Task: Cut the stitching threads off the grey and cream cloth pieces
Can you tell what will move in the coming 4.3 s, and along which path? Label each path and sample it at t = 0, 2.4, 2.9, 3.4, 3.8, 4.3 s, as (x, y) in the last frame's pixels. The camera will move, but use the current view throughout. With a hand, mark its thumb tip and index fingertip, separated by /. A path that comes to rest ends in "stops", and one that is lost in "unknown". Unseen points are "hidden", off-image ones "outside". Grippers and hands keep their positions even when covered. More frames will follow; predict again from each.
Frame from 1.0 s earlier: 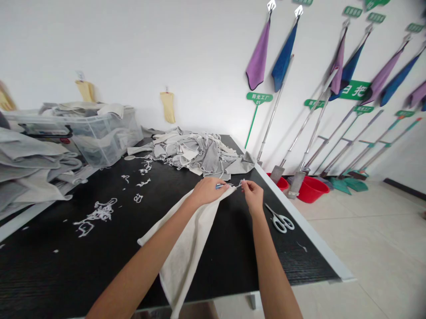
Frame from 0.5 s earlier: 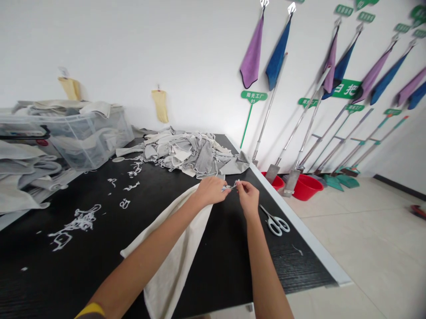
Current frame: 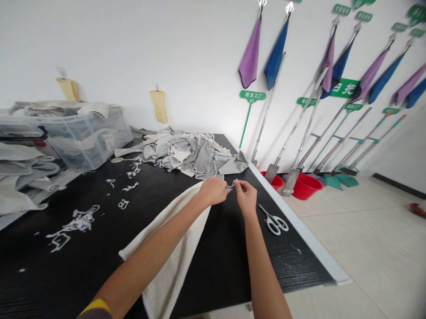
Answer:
blue thread snips: (228, 187) hidden hidden hidden (149, 207) (192, 184)
cream cloth piece: (173, 253) (120, 260) (120, 260) (183, 233) (179, 232) (174, 233)
white stitching thread: (234, 184) (56, 219) hidden hidden hidden hidden
right hand: (236, 181)/(234, 184) (69, 210)/(58, 219) (122, 204)/(122, 205) (208, 185)/(212, 178) (204, 182)/(204, 183) (203, 180)/(203, 179)

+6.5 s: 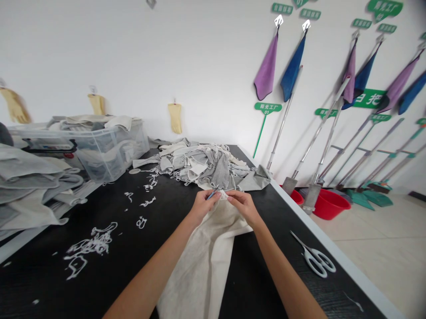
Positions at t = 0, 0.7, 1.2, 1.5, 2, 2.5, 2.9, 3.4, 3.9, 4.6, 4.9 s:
blue thread snips: (212, 194) (211, 194) (210, 195) (213, 197) (214, 198) (215, 199) (213, 199) (213, 197) (208, 191) (222, 195) (222, 195)
left hand: (222, 193)/(216, 202) (222, 193)/(217, 202) (220, 193)/(219, 198) (224, 194)/(222, 200) (224, 197)/(223, 203) (224, 200)/(224, 205) (222, 200)/(222, 205) (223, 198)/(225, 192) (219, 191)/(222, 188) (230, 198)/(229, 195) (231, 198)/(228, 197)
right hand: (227, 198)/(223, 196) (226, 194)/(222, 196) (229, 190)/(227, 193) (235, 186)/(235, 189) (238, 186)/(239, 186) (230, 192)/(228, 190) (235, 203)/(237, 207) (230, 188)/(233, 194) stops

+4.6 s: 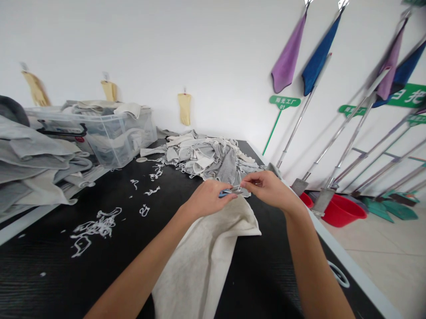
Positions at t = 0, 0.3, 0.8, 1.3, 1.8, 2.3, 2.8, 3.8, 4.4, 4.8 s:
blue thread snips: (228, 191) (228, 192) (224, 194) (202, 200) outside outside outside outside outside (110, 294)
cream cloth piece: (202, 253) (202, 255) (202, 253) (199, 265) (199, 265) (199, 265) (199, 265) (199, 265) (199, 265) (191, 261)
white stitching thread: (240, 188) (239, 189) (240, 188) (237, 186) (153, 203) (74, 214) (76, 221) hidden hidden hidden
left hand: (237, 196)/(236, 192) (237, 195)/(234, 194) (233, 196)/(228, 201) (211, 205)/(209, 203) outside outside outside outside outside (114, 301)/(119, 265)
right hand: (241, 183)/(242, 190) (241, 184)/(242, 191) (243, 181)/(243, 187) (237, 180)/(238, 186) (152, 202)/(157, 206) (76, 215)/(79, 217) (87, 221)/(77, 227) (104, 229)/(100, 224) outside/(227, 305) (186, 288)/(213, 259)

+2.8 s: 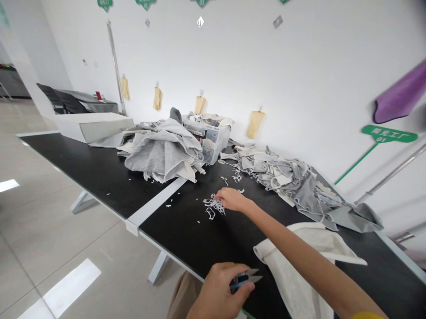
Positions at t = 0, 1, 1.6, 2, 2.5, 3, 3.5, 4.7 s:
blue thread snips: (244, 278) (241, 278) (239, 273) (260, 256) (309, 292) (294, 302) (257, 262) (238, 255)
cream cloth piece: (301, 268) (301, 268) (301, 268) (297, 265) (317, 282) (302, 297) (311, 305) (274, 280)
left hand: (252, 287)/(257, 278) (250, 283)/(251, 272) (252, 281)/(246, 271) (269, 262)/(256, 239) (303, 289)/(305, 289) (303, 310)/(298, 318) (268, 272)/(268, 283) (250, 262)/(251, 268)
right hand: (221, 199)/(213, 201) (270, 213)/(261, 208) outside/(361, 318) (327, 282)/(331, 273) (324, 267)/(315, 265) (328, 270)/(318, 272) (367, 288)/outside (270, 257)/(293, 246)

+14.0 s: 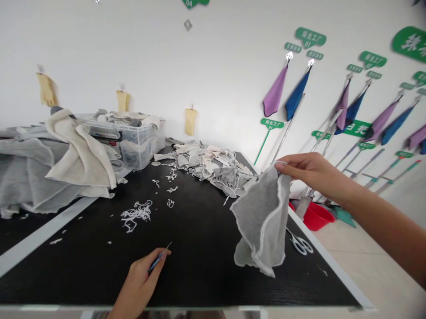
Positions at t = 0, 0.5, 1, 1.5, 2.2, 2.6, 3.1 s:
blue thread snips: (159, 258) (193, 242) (198, 260) (208, 250) (196, 192) (148, 101) (190, 191)
grey cloth piece: (261, 220) (253, 277) outside (241, 318) (253, 262) (339, 232) (222, 245)
left hand: (166, 256)/(170, 253) (221, 262)/(210, 216) (226, 270)/(215, 277) (225, 249)/(225, 251) (212, 187)/(202, 183) (200, 109)/(175, 115) (196, 192)/(195, 188)
right hand: (276, 165)/(272, 170) (284, 217)/(271, 219) (276, 246)/(264, 243) (271, 303)/(270, 269) (354, 276)/(343, 261) outside (255, 204)/(256, 202)

